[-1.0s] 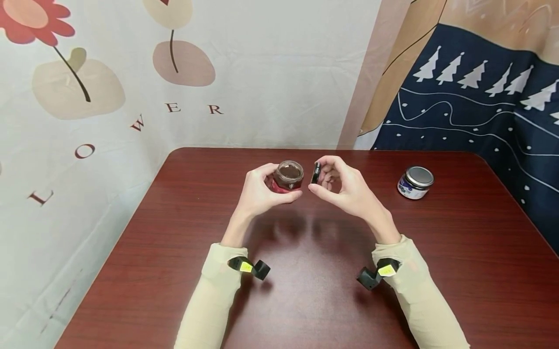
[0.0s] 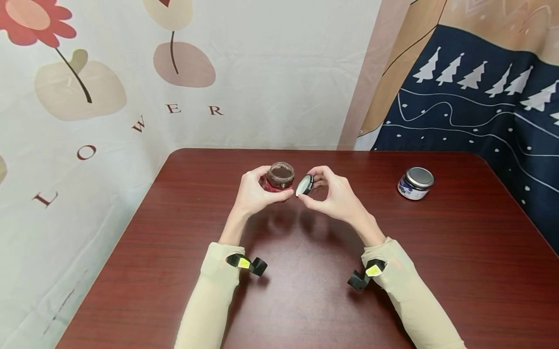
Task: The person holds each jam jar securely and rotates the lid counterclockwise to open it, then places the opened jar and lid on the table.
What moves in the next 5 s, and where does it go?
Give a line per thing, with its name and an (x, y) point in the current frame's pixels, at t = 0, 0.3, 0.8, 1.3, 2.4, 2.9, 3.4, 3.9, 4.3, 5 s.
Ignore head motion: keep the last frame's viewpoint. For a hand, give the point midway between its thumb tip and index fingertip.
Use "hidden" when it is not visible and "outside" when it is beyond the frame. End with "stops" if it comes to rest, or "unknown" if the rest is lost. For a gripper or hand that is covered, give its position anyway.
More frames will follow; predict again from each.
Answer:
small jam jar with red label: (279, 177) (277, 179) (273, 181) (270, 186) (266, 189) (263, 189) (261, 188) (259, 187) (254, 186) (250, 183)
black jar lid with white inside: (305, 186) (302, 188) (299, 191) (298, 196) (295, 204) (294, 205) (292, 206) (289, 206) (287, 203) (282, 199)
left hand: (279, 183) (276, 184) (273, 186) (269, 189) (264, 191) (263, 190) (260, 190) (258, 188) (253, 188) (248, 186)
right hand: (298, 188) (295, 190) (292, 193) (290, 199) (287, 206) (287, 207) (287, 210) (284, 210) (281, 207) (277, 202)

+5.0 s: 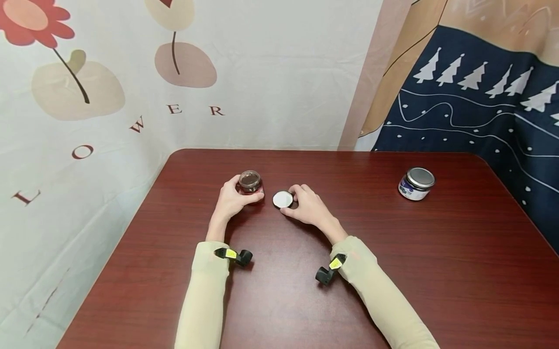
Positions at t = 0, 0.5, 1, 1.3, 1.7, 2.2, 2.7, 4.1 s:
black jar lid with white inside: (283, 200) (281, 197) (281, 193) (281, 191) (282, 189) stops
left hand: (248, 187) (245, 186) (246, 185) (247, 183) (248, 182) (249, 179) (250, 178) (242, 166)
right hand: (278, 203) (275, 200) (275, 195) (275, 193) (276, 191) (278, 190) (279, 188) (283, 185)

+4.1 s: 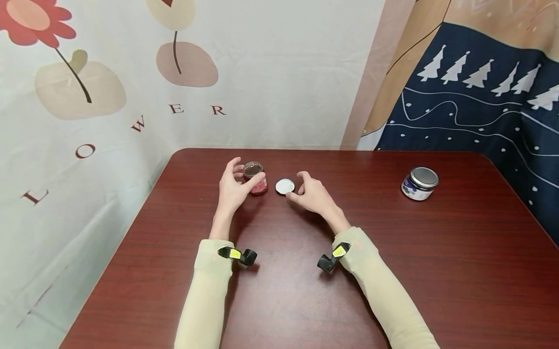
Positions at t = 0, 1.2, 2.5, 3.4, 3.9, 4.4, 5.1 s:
left hand: (243, 166) (247, 155) (267, 157) (278, 163) (282, 166) (288, 168) (306, 169)
right hand: (285, 185) (299, 173) (316, 165) (330, 163) (340, 158) (350, 156) (371, 158)

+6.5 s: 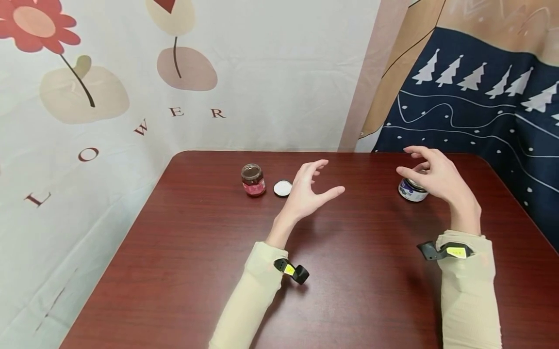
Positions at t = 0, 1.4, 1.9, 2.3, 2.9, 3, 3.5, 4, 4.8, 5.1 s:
wide jam jar with blue and white label: (414, 185) (414, 185) (415, 184) (414, 185) (408, 186) (407, 186) (403, 189) (401, 190) stops
left hand: (328, 175) (343, 180) (349, 184) (354, 187) (360, 193) (362, 194) (371, 197) (379, 200) (386, 201) (387, 201)
right hand: (395, 159) (405, 170) (408, 174) (406, 176) (402, 180) (402, 181) (397, 183) (396, 185) (392, 188) (391, 189)

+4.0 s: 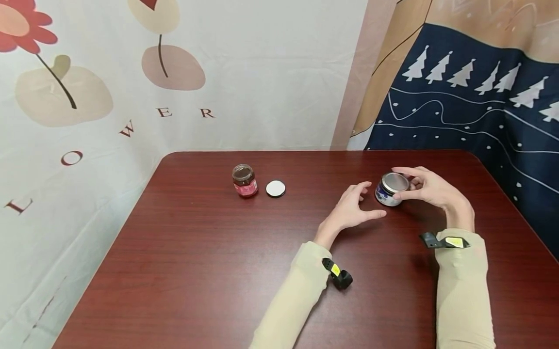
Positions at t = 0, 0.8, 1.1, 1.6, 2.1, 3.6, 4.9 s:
wide jam jar with blue and white label: (392, 189) (390, 191) (389, 192) (387, 194) (386, 195) (383, 184) (377, 178)
left hand: (371, 198) (378, 199) (379, 199) (380, 197) (379, 194) (379, 187) (374, 183)
right hand: (387, 183) (384, 186) (383, 187) (381, 188) (379, 190) (376, 179) (369, 172)

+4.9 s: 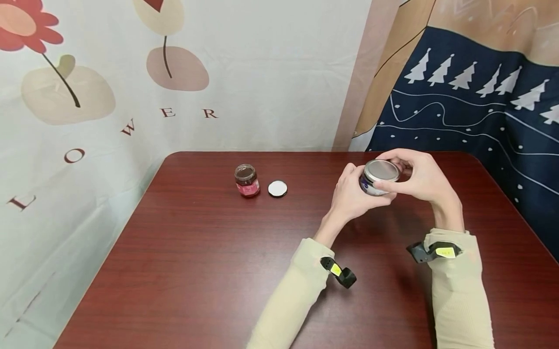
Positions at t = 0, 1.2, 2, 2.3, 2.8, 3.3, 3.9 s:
wide jam jar with blue and white label: (379, 178) (366, 179) (356, 182) (350, 185) (338, 189) (329, 193) (323, 193)
left hand: (375, 183) (363, 186) (355, 190) (349, 192) (337, 195) (328, 199) (321, 199)
right hand: (371, 173) (359, 175) (347, 177) (341, 179) (329, 183) (319, 190) (315, 188)

